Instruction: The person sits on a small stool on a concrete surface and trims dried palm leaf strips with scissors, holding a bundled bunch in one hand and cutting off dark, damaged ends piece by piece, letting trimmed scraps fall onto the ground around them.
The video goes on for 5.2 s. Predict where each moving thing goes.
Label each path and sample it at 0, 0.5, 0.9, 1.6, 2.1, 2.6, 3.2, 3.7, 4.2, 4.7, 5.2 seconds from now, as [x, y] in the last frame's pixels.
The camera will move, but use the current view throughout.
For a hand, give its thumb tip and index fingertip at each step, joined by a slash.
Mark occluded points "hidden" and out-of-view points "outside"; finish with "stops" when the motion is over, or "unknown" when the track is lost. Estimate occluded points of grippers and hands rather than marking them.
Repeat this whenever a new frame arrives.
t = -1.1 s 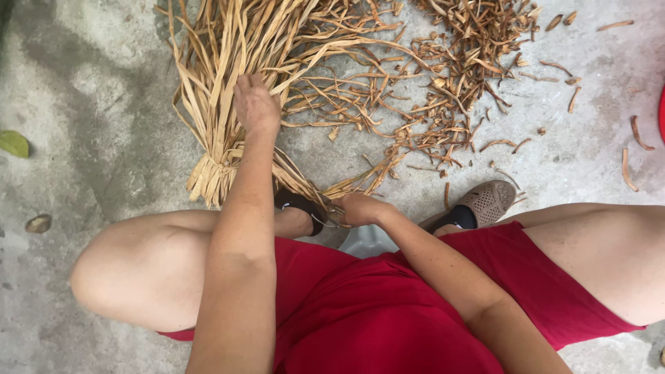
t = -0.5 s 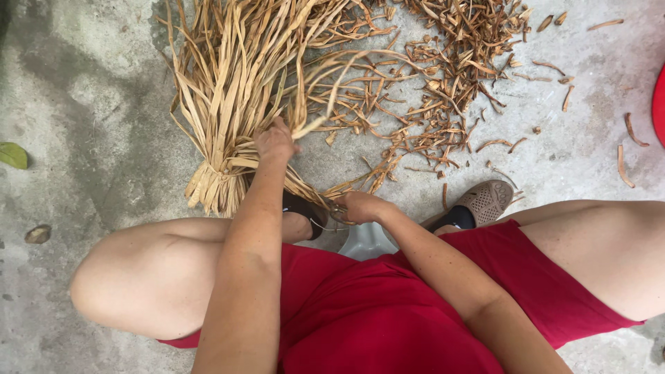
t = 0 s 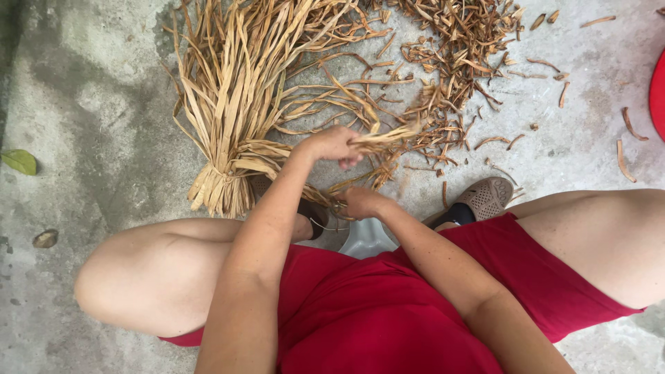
metal scissors: [339, 208] [359, 155] [360, 142] [368, 141] [357, 145] [358, 141] [357, 141] [387, 133] [366, 143] [367, 142] [395, 126]
bunch of dried palm leaf strips: [359, 140] [320, 69] [318, 68] [329, 80] [312, 64] [309, 62] [317, 70] [315, 65] [326, 62] [329, 65] [318, 62]
left hand: [367, 157]/[367, 154] [325, 79]/[336, 74] [328, 84]/[335, 75] [341, 97]/[346, 84] [321, 75]/[326, 65] [325, 79]/[325, 60] [334, 89]/[329, 69] [330, 89]/[326, 69] [330, 79]/[333, 68] [332, 82]/[334, 75] [311, 71]/[318, 67]
right hand: [332, 213]/[324, 197] [348, 159]/[357, 138] [348, 169]/[369, 131] [350, 149]/[367, 117] [339, 160]/[355, 131] [341, 163]/[362, 128] [342, 158]/[359, 131] [367, 134]/[372, 123] [346, 157]/[358, 128] [349, 159]/[359, 131] [380, 137]/[382, 119]

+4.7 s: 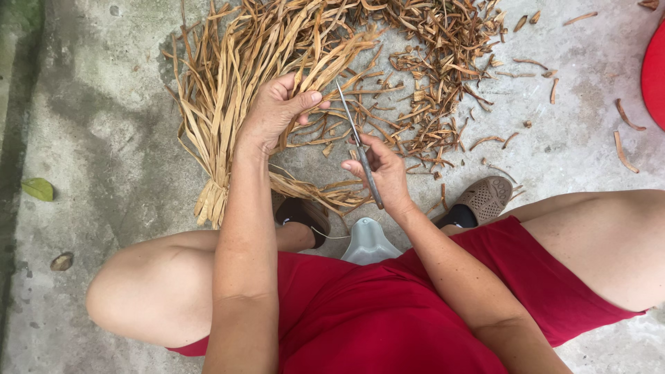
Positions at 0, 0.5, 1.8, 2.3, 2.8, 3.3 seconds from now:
metal scissors: [359, 148] [385, 131] [359, 146] [359, 143] [361, 140] [374, 139]
bunch of dried palm leaf strips: [316, 77] [305, 74] [302, 69] [308, 77] [316, 85] [315, 100]
left hand: [320, 93]/[322, 86] [299, 83]/[306, 80] [313, 92]/[316, 71] [320, 98]/[324, 90] [321, 106]/[338, 99] [329, 113]/[342, 111]
right hand: [343, 165]/[351, 138] [370, 141]/[373, 125] [344, 174]/[352, 140] [343, 169]/[362, 133] [346, 168]/[364, 125] [356, 157]/[368, 126]

